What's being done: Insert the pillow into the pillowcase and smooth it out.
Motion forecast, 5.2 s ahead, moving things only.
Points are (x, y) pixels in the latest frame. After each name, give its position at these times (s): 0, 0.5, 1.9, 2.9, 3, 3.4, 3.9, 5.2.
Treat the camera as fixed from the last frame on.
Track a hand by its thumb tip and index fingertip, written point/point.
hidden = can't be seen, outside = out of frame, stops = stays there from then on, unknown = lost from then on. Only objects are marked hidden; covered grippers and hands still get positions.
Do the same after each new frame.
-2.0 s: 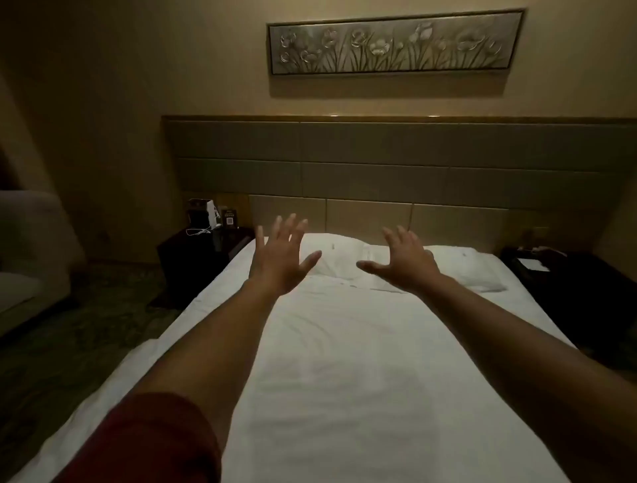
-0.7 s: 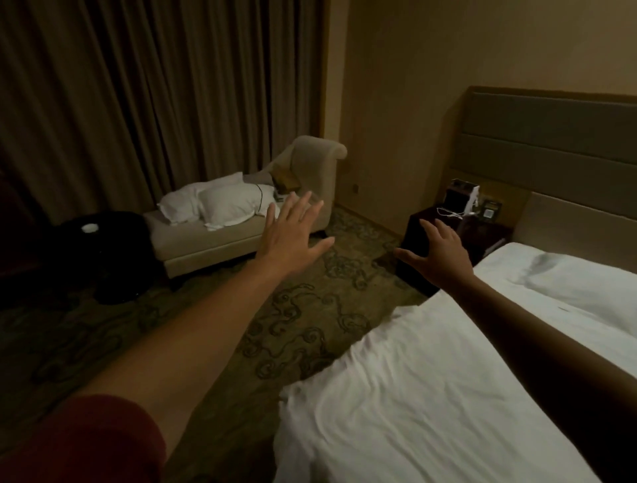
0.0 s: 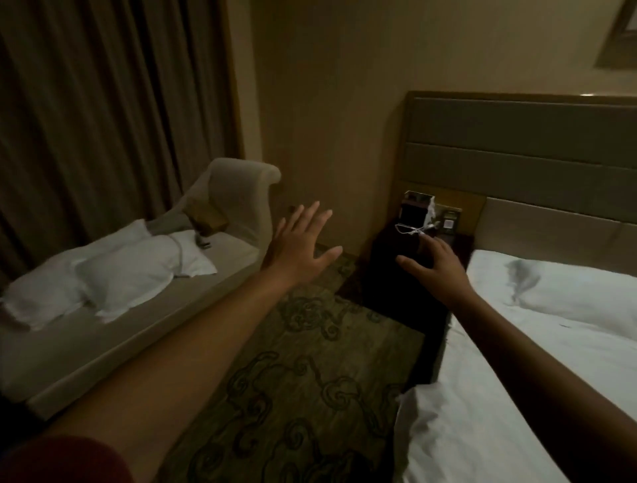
white pillow with brown stripe: (584, 295) (584, 295) (584, 295) (592, 269) (582, 254) (548, 255) (543, 253) (534, 246)
left hand: (339, 245)/(329, 208) (402, 195)/(403, 179) (534, 219)/(542, 213) (550, 242)/(549, 246) (554, 230)/(557, 233) (516, 235)/(515, 236) (517, 217)/(518, 219) (493, 212)/(491, 214)
right hand: (397, 258)/(418, 234) (436, 204)/(463, 195) (565, 246)/(561, 254) (568, 251)/(570, 249) (568, 232)/(569, 230) (518, 222)/(520, 223) (609, 235)/(606, 250) (606, 247)/(611, 258)

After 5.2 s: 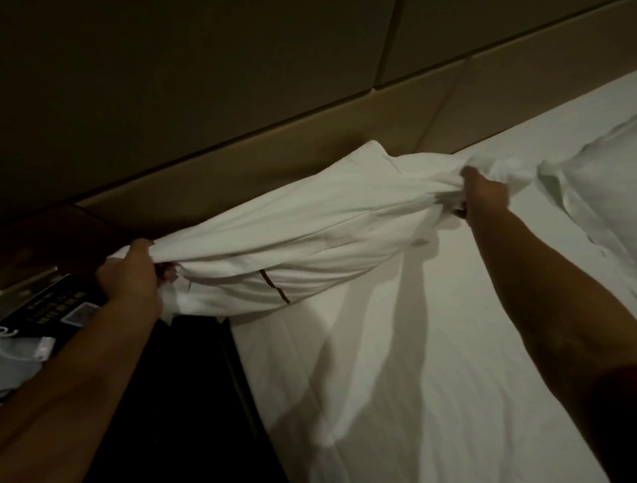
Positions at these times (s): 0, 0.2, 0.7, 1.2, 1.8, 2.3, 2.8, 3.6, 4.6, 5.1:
white pillow with brown stripe: (318, 229) (318, 230) (329, 224) (313, 219) (319, 220) (313, 216) (312, 216) (238, 397) hidden hidden
left hand: (155, 243)/(157, 247) (148, 243)/(150, 253) (151, 253)/(159, 263) (138, 227)/(141, 234) (134, 230)/(196, 258) (109, 242)/(117, 237) (121, 256)/(109, 259) (172, 447)/(116, 333) unknown
right hand: (463, 169)/(471, 185) (477, 169)/(473, 196) (493, 128)/(489, 129) (429, 112)/(410, 124) (445, 113)/(436, 130) (460, 113)/(458, 112) (453, 116)/(450, 117) outside unknown

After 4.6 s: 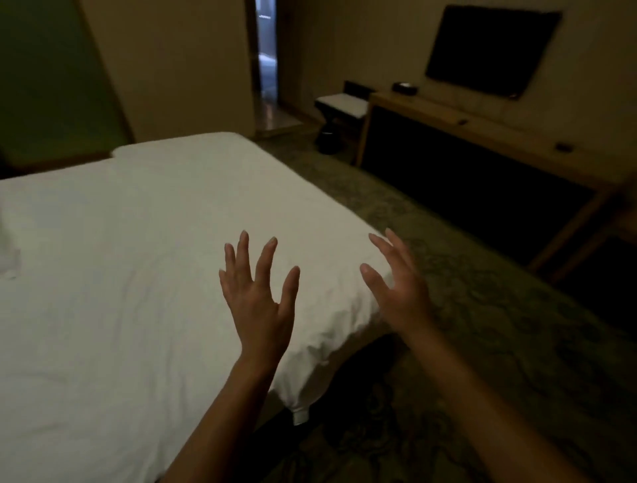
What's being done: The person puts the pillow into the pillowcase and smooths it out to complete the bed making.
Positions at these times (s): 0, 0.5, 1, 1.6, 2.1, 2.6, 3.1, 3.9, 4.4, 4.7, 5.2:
left hand: (295, 270)/(276, 242) (455, 199)/(440, 172) (464, 136)/(455, 124) (395, 113)/(391, 110) (345, 84)/(340, 78) (299, 67)/(293, 62) (254, 53)/(247, 49) (177, 47)/(170, 45) (116, 48)/(108, 47) (85, 51)/(79, 50) (6, 62)/outside
right hand: (363, 265)/(370, 234) (496, 198)/(504, 177) (500, 145)/(505, 132) (428, 111)/(426, 100) (370, 84)/(368, 76) (314, 64)/(310, 55) (267, 50)/(263, 43) (184, 37)/(175, 29) (118, 37)/(106, 29) (77, 37)/(62, 30) (0, 51)/outside

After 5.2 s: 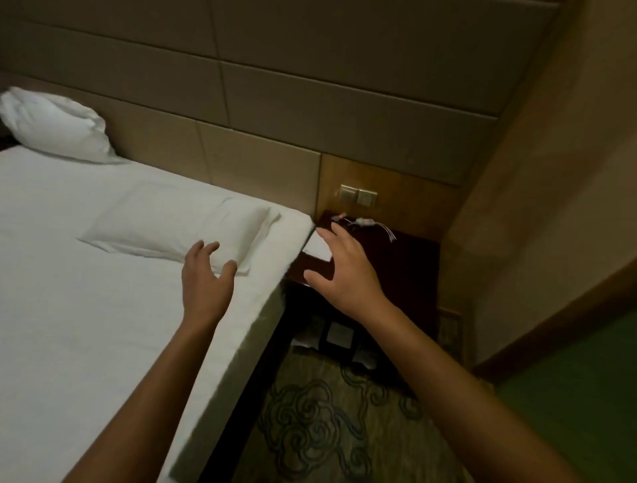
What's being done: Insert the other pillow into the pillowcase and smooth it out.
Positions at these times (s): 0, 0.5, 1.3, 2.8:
white pillow with brown stripe: (179, 225) (179, 225) (179, 225) (204, 179)
left hand: (230, 258)/(217, 240) (208, 200)/(193, 194) (194, 235)/(201, 243) (170, 180)/(174, 187)
right hand: (306, 266)/(319, 224) (258, 189)/(257, 174) (221, 237)/(226, 248) (232, 203)/(233, 184)

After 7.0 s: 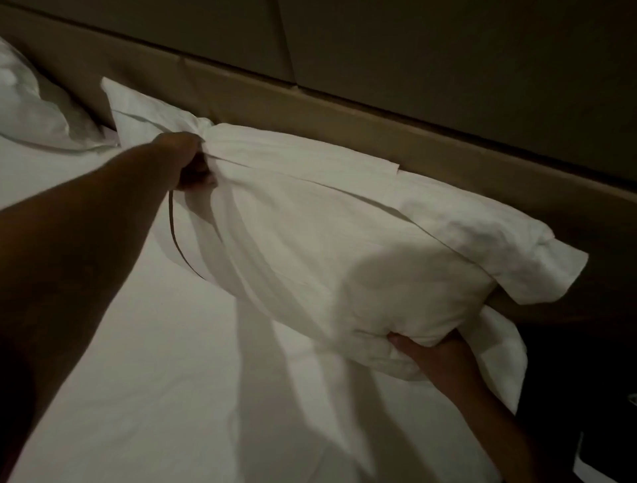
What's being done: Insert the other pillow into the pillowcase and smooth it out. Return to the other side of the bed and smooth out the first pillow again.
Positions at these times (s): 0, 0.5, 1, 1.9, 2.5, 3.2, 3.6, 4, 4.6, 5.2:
white pillow with brown stripe: (333, 244) (283, 223) (303, 231) (267, 237) stops
left hand: (203, 137)/(207, 156) (212, 145)/(201, 160) (235, 162)/(236, 176) (130, 323)/(93, 265) unknown
right hand: (388, 343)/(412, 312) (356, 323)/(386, 300) (486, 205)/(488, 199) (635, 196)/outside unknown

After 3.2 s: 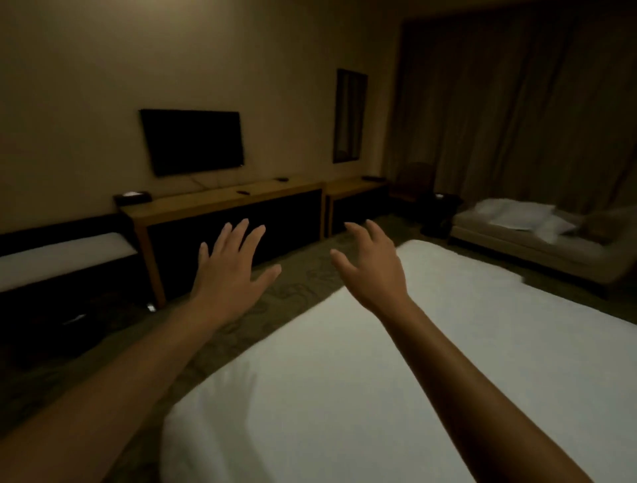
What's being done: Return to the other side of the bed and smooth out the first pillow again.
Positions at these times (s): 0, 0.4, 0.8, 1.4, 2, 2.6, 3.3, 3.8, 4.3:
left hand: (277, 260)/(261, 222) (103, 248)/(90, 224) (38, 214)/(34, 196) (131, 176)/(129, 158) (233, 158)/(239, 149) (306, 150)/(311, 144) (376, 155)/(383, 150) (429, 156)/(437, 151) (486, 165)/(497, 160)
right hand: (332, 249)/(348, 220) (172, 235)/(190, 211) (101, 212)/(122, 196) (149, 174)/(175, 165) (240, 158)/(257, 152) (309, 152)/(321, 147) (378, 154)/(389, 151) (430, 157)/(440, 154) (484, 163)/(493, 160)

